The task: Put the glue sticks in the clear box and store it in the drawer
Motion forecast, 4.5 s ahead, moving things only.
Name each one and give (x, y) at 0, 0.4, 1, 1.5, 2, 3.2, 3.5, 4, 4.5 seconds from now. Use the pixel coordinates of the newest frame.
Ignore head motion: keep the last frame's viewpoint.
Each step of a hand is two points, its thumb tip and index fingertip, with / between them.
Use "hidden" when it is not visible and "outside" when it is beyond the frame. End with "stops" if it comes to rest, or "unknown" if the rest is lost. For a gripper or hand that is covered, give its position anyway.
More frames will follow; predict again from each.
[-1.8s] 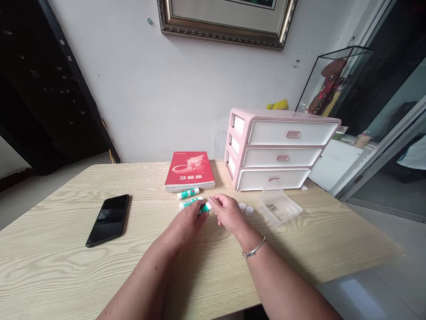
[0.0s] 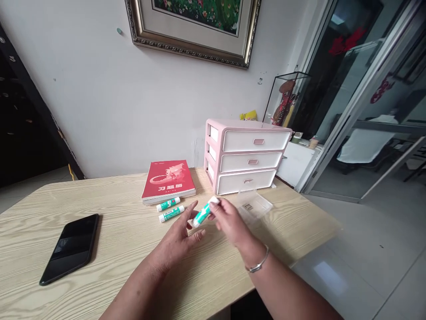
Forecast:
green and white glue stick: (204, 212) (254, 202) (247, 208) (247, 204) stops
green and white glue stick: (172, 213) (172, 213) (172, 214) (175, 211) (183, 211) (181, 214) stops
white glue stick cap: (229, 212) (229, 212) (229, 212) (227, 214) (204, 204) (191, 209) (192, 210) stops
left hand: (202, 227)/(197, 202) (191, 218)/(191, 210) (175, 213)/(177, 209) (177, 217)/(177, 209) (185, 213)/(186, 207) (188, 217)/(190, 218) (191, 218)/(192, 221) stops
right hand: (215, 202)/(212, 202) (256, 191)/(257, 197) (244, 197)/(245, 203) (228, 217)/(227, 214) (204, 204)/(200, 196) (193, 211)/(185, 202) (193, 209)/(186, 200) (191, 206)/(190, 212) (191, 208)/(188, 213)

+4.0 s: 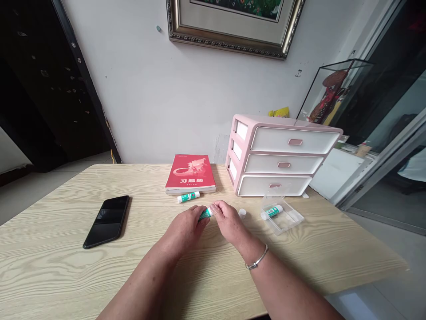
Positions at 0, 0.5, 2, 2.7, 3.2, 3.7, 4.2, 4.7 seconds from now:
green and white glue stick: (205, 213) (204, 214) (183, 212) (233, 211) (286, 216) (279, 218) stops
green and white glue stick: (188, 196) (188, 196) (188, 196) (188, 196) (188, 196) (188, 196) (191, 196) (200, 207)
white glue stick cap: (211, 211) (211, 211) (185, 206) (244, 198) (298, 208) (293, 211) (287, 215) (287, 215)
white glue stick cap: (242, 213) (242, 213) (242, 213) (242, 213) (242, 213) (242, 213) (235, 213) (229, 212)
left hand: (211, 217)/(210, 218) (210, 218)/(211, 217) (185, 198)/(184, 214) (210, 208)/(213, 205) (216, 216)/(216, 216) (217, 222)/(216, 225) (189, 208)/(192, 194) (193, 211)/(195, 207)
right hand: (212, 204)/(210, 209) (211, 206)/(208, 210) (214, 203)/(209, 207) (241, 201)/(237, 205) (284, 204)/(289, 212) (281, 205)/(283, 208) (239, 221)/(234, 213) (229, 211)/(224, 203)

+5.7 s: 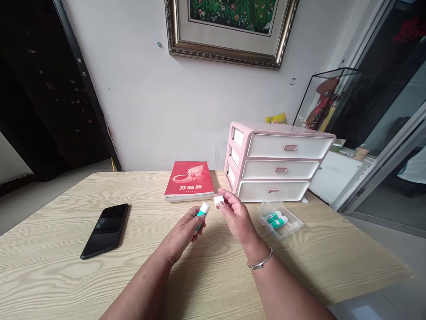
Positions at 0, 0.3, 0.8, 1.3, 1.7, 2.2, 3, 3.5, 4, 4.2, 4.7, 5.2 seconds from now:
green and white glue stick: (200, 216) (201, 215) (198, 218) (198, 222) (201, 223) (201, 222) (184, 221) (193, 224) (239, 217) (275, 216) (287, 230) (286, 234)
white glue stick cap: (218, 201) (213, 205) (205, 214) (205, 217) (207, 218) (206, 218) (186, 213) (219, 208) (248, 203) (287, 206) hidden hidden
clear plastic box: (281, 223) (281, 223) (281, 223) (281, 223) (281, 223) (281, 223) (281, 223) (281, 223) (281, 223) (281, 223) (281, 223) (257, 231)
left hand: (204, 216)/(206, 217) (205, 218)/(204, 222) (201, 221)/(205, 224) (204, 228)/(204, 230) (209, 226)/(203, 230) (206, 224)/(202, 227) (187, 205)/(187, 229) (197, 207)/(194, 230) (211, 222)/(213, 218) (215, 226)/(216, 226) (215, 232)/(211, 239) (213, 231)/(210, 232)
right hand: (220, 202)/(217, 191) (214, 208)/(210, 196) (211, 217)/(202, 203) (209, 218)/(202, 209) (208, 211)/(206, 214) (207, 212)/(205, 217) (214, 206)/(207, 211) (202, 216)/(199, 214) (248, 208)/(243, 210) (279, 206)/(277, 213) (288, 218)/(296, 231) unknown

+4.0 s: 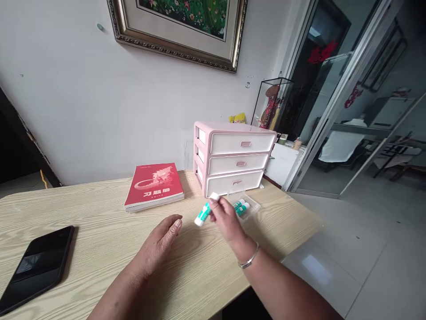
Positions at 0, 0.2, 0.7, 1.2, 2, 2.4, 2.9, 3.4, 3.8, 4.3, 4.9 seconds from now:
green and white glue stick: (205, 212) (237, 204) (248, 213) (247, 217) (247, 217) hidden hidden hidden hidden hidden hidden
white glue stick cap: (214, 197) (246, 194) hidden hidden (187, 246) hidden hidden hidden hidden hidden hidden
clear plastic box: (245, 209) (245, 209) (245, 209) (224, 220) (176, 247) (177, 249) (177, 246) (178, 246) (177, 246) (176, 244) (175, 249)
left hand: (180, 222)/(183, 219) (184, 226)/(186, 225) (185, 231)/(182, 239) (184, 231)/(182, 232) (167, 233)/(168, 219) (170, 268)/(173, 234) (168, 271)/(176, 242) (170, 266)/(176, 241) (170, 263)/(175, 241) (168, 260)/(174, 240) (168, 264)/(167, 232)
right hand: (214, 202)/(211, 205) (241, 195)/(241, 201) (250, 203)/(256, 213) unknown

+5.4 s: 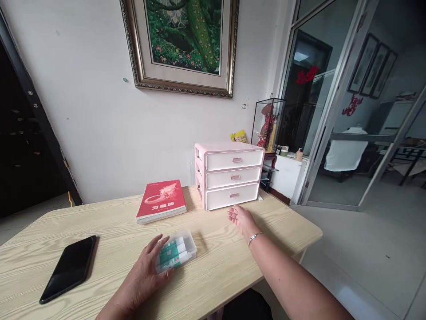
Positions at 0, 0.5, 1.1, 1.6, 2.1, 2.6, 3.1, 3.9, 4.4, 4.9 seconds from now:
clear plastic box: (175, 252) (175, 252) (177, 248) (212, 203) (231, 200) (235, 205) (231, 198) hidden hidden hidden
white drawer with pink handle: (234, 196) (233, 195) (243, 208) (251, 215) (251, 215) (251, 214) (243, 208) (230, 192) stops
left hand: (168, 265)/(168, 238) (165, 269)/(170, 240) (174, 261)/(173, 240) (213, 214)/(210, 195) (235, 204)/(229, 194) (233, 209)/(232, 201) (195, 207)/(192, 211) (154, 224)/(155, 223) (98, 208)/(88, 161) (117, 205)/(105, 168)
right hand: (234, 204)/(233, 205) (233, 192)/(232, 196) (242, 205)/(241, 209) (248, 212)/(246, 216) (249, 211)/(246, 216) (249, 211)/(246, 217) (242, 202)/(239, 209) (212, 196)/(214, 199) (178, 184)/(175, 160) (180, 179)/(180, 157)

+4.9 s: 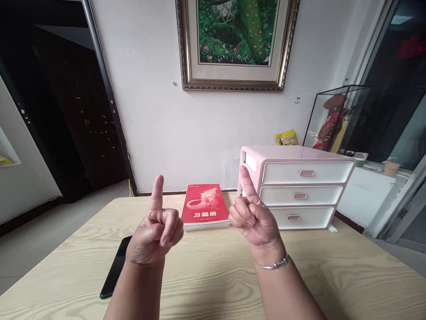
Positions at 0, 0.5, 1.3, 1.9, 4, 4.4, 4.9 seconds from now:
clear plastic box: hidden hidden hidden hidden hidden (289, 224) (300, 216)
white drawer with pink handle: (294, 217) (294, 217) (294, 217) (295, 220) (325, 253) stops
left hand: (171, 227)/(160, 176) (171, 223)/(160, 174) (176, 225)/(178, 215) (194, 254)/(196, 254) stops
right hand: (246, 204)/(241, 168) (247, 202)/(242, 167) (221, 227)/(216, 217) (292, 217)/(289, 222) unknown

